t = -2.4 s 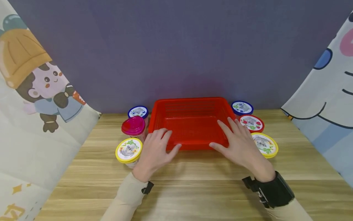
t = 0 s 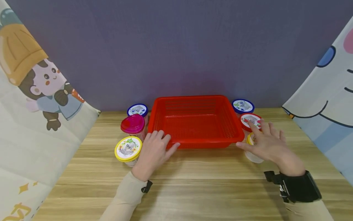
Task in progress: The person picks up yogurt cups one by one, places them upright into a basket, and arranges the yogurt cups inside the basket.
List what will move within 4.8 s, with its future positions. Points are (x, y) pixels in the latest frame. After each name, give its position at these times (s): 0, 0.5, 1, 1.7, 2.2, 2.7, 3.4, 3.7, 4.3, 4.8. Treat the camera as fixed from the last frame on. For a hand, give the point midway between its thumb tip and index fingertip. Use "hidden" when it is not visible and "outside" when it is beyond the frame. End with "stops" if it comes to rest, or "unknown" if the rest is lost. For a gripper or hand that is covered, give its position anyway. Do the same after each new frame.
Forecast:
yogurt cup with yellow lid: (257, 149) (257, 149) (257, 149) (257, 148) (255, 147) (252, 146) (248, 146) (250, 145) (250, 139) (246, 133)
right hand: (246, 133) (249, 136) (251, 140) (252, 142) (252, 141) (250, 139) (249, 138) (250, 137) (252, 129) (250, 124)

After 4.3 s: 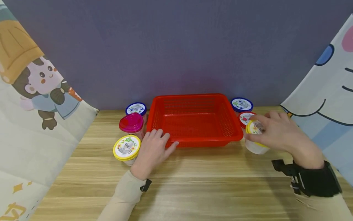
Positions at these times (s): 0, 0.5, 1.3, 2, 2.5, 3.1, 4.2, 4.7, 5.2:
yogurt cup with yellow lid: (258, 138) (256, 132) (252, 125) (239, 119) (229, 117) (220, 118) (215, 125) (215, 126) (215, 128)
right hand: (251, 127) (249, 122) (245, 116) (232, 111) (222, 109) (214, 112) (208, 120) (208, 123) (208, 126)

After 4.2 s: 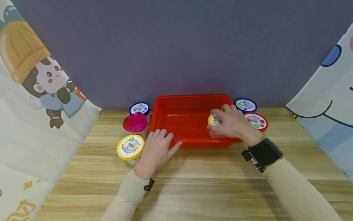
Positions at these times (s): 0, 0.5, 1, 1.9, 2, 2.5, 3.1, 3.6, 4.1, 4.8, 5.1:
right hand: (212, 121) (212, 124) (211, 126) (211, 127) (210, 126) (211, 123) (217, 117) (219, 114) (226, 114) (237, 112) (240, 112)

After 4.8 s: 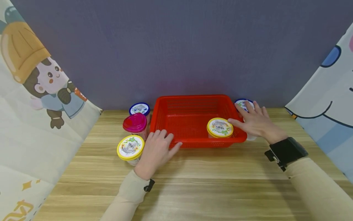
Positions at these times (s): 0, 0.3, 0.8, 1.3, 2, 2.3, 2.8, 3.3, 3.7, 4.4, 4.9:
yogurt cup with red lid: (253, 130) (253, 130) (253, 130) (253, 130) (253, 130) (253, 130) (253, 127) (251, 127) (251, 126) (254, 123) (254, 120)
right hand: (236, 112) (239, 112) (244, 112) (249, 113) (249, 117) (247, 119) (247, 122) (246, 123) (246, 122) (248, 119) (249, 117)

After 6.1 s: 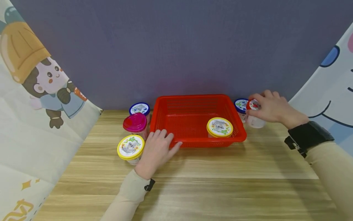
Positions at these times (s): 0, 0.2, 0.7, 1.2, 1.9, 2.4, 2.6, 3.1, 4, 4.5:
yogurt cup with red lid: (256, 114) (257, 111) (254, 110) (251, 108) (247, 105) (242, 104) (240, 102) (234, 101) (224, 100) (220, 101)
right hand: (251, 105) (251, 104) (249, 101) (245, 98) (242, 95) (237, 94) (235, 92) (228, 92) (218, 91) (215, 94)

